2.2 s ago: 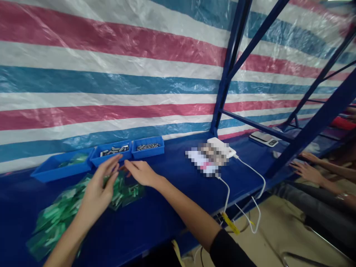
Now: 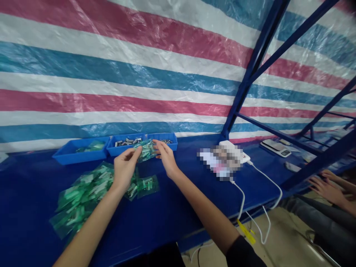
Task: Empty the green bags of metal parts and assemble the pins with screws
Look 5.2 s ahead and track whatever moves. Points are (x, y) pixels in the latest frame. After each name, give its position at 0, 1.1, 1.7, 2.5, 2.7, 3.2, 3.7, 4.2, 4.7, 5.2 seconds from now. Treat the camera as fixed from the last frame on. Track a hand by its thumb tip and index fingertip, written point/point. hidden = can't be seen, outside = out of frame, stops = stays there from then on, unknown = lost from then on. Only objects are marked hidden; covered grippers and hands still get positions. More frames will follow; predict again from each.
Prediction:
green bag of metal parts: (146, 150) (145, 155) (148, 152) (148, 152) (149, 152) (114, 137) (91, 148) hidden hidden hidden
left hand: (143, 149)/(140, 155) (145, 158)/(146, 156) (146, 155)/(143, 154) (143, 154)/(143, 152) (144, 155)/(144, 152) (110, 139)/(110, 142) (92, 146)/(87, 143) (113, 152)/(113, 149) (148, 195)/(152, 182) (149, 194)/(151, 181)
right hand: (156, 144)/(152, 141) (151, 157)/(148, 159) (147, 155)/(149, 151) (151, 156)/(152, 153) (153, 155)/(153, 154) (150, 153)/(152, 150) (144, 163)/(145, 152) (144, 174)/(144, 169) (197, 169)/(193, 163) (228, 166)/(223, 158)

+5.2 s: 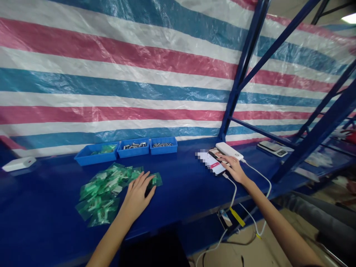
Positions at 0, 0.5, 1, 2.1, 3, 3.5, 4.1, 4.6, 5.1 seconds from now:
green bag of metal parts: (156, 179) (156, 182) (140, 177) (142, 159) (130, 157) (91, 152) hidden hidden hidden
green bag of metal parts: hidden hidden hidden (134, 186) (134, 186) (134, 186) (134, 175) (138, 167) (146, 156)
left hand: (154, 187)/(155, 177) (156, 188)/(155, 178) (146, 178)/(144, 168) (141, 162)/(140, 162) (123, 156)/(124, 158) (85, 151)/(85, 151) (127, 169)/(133, 163) (132, 201)/(137, 177) (142, 156)/(141, 155)
right hand: (222, 163)/(218, 156) (197, 157)/(192, 156) (146, 161)/(153, 164) (146, 162)/(147, 158) (142, 167)/(144, 161) (140, 177)/(142, 176) (138, 183)/(143, 175) (143, 169)/(146, 166) (147, 155)/(148, 155)

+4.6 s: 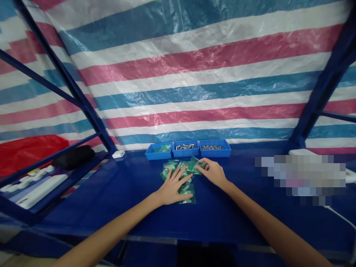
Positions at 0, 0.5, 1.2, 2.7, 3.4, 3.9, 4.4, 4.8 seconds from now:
green bag of metal parts: (194, 165) (203, 156) (200, 158) (157, 150) hidden hidden hidden hidden
green bag of metal parts: hidden hidden hidden (197, 165) (208, 163) (202, 160) (196, 158) (197, 157)
left hand: (191, 197)/(193, 175) (199, 155)/(197, 154) (197, 159)/(196, 163) (151, 151)/(152, 148) (172, 151)/(174, 150) (199, 165)/(198, 165) (193, 157)/(190, 164) (195, 159)/(191, 162)
right hand: (198, 167)/(199, 165) (204, 155)/(203, 155) (199, 162)/(201, 158) (202, 162)/(201, 160) (206, 167)/(207, 157) (202, 160)/(201, 157) (199, 165)/(199, 160) (200, 161)/(199, 158)

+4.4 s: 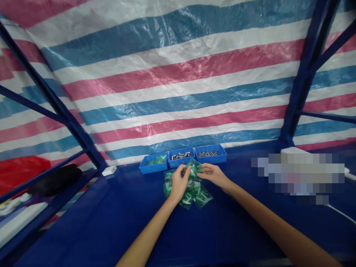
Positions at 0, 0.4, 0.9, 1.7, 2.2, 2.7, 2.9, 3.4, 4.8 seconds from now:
green bag of metal parts: (194, 168) (195, 167) (198, 169) (196, 168) (172, 156) (146, 159) (149, 162) hidden hidden
green bag of metal parts: (202, 197) (202, 197) (202, 197) (202, 197) (202, 197) (202, 197) (202, 197) (202, 197) (198, 169)
left hand: (190, 167)/(189, 175) (193, 169)/(189, 172) (192, 172)/(192, 177) (190, 173)/(191, 177) (171, 159)/(167, 158) (144, 162)/(141, 161) (143, 164)/(142, 161) (154, 163)/(153, 166) (196, 170)/(193, 174)
right hand: (198, 175)/(197, 169) (198, 171)/(197, 167) (204, 168)/(202, 168) (202, 170)/(199, 166) (202, 168)/(200, 163) (200, 170)/(198, 170) (199, 171)/(197, 171) (194, 196)/(191, 180) (201, 168)/(198, 162)

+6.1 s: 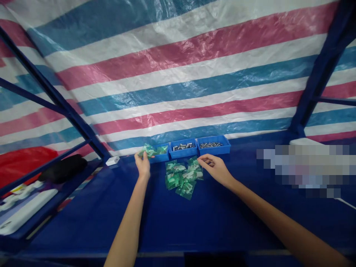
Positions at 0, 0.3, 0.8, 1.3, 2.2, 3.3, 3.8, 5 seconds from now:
green bag of metal parts: (195, 165) (195, 165) (195, 165) (195, 165) (200, 165) (196, 162) (192, 161) (159, 151)
left hand: (145, 152)/(143, 151) (149, 155)/(145, 151) (153, 155)/(154, 155) (159, 152)/(158, 151) (192, 170)/(191, 171) (197, 165)/(194, 162) (186, 161)/(187, 160) (155, 153)/(155, 153)
right hand: (199, 161)/(198, 161) (199, 164)/(197, 164) (197, 169)/(195, 168) (195, 177)/(194, 170) (203, 171)/(202, 159) (201, 164)/(201, 163) (200, 165)/(199, 164) (199, 168)/(196, 167)

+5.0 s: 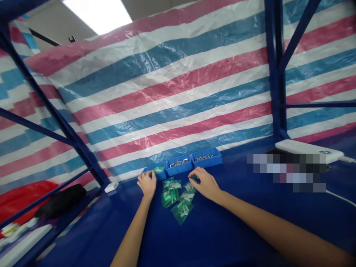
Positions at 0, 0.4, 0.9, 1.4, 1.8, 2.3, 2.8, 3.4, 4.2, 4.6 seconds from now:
green bag of metal parts: hidden (193, 178) (197, 180) (203, 175) (189, 176) (186, 171) (187, 177) (155, 170) hidden hidden
left hand: (153, 172)/(154, 172) (163, 174)/(162, 170) (191, 186)/(190, 190) (196, 184)/(196, 192) (185, 175)/(184, 177) (183, 174)/(182, 172) (186, 177)/(186, 174) (148, 172)/(152, 168) (156, 172)/(157, 168) (159, 173)/(158, 170)
right hand: (192, 179)/(190, 179) (195, 182)/(194, 176) (195, 180)/(198, 174) (196, 173)/(200, 172) (185, 185)/(184, 174) (190, 174)/(189, 169) (193, 173)/(190, 174) (188, 176)/(187, 177) (189, 179)/(186, 180) (190, 187)/(187, 183)

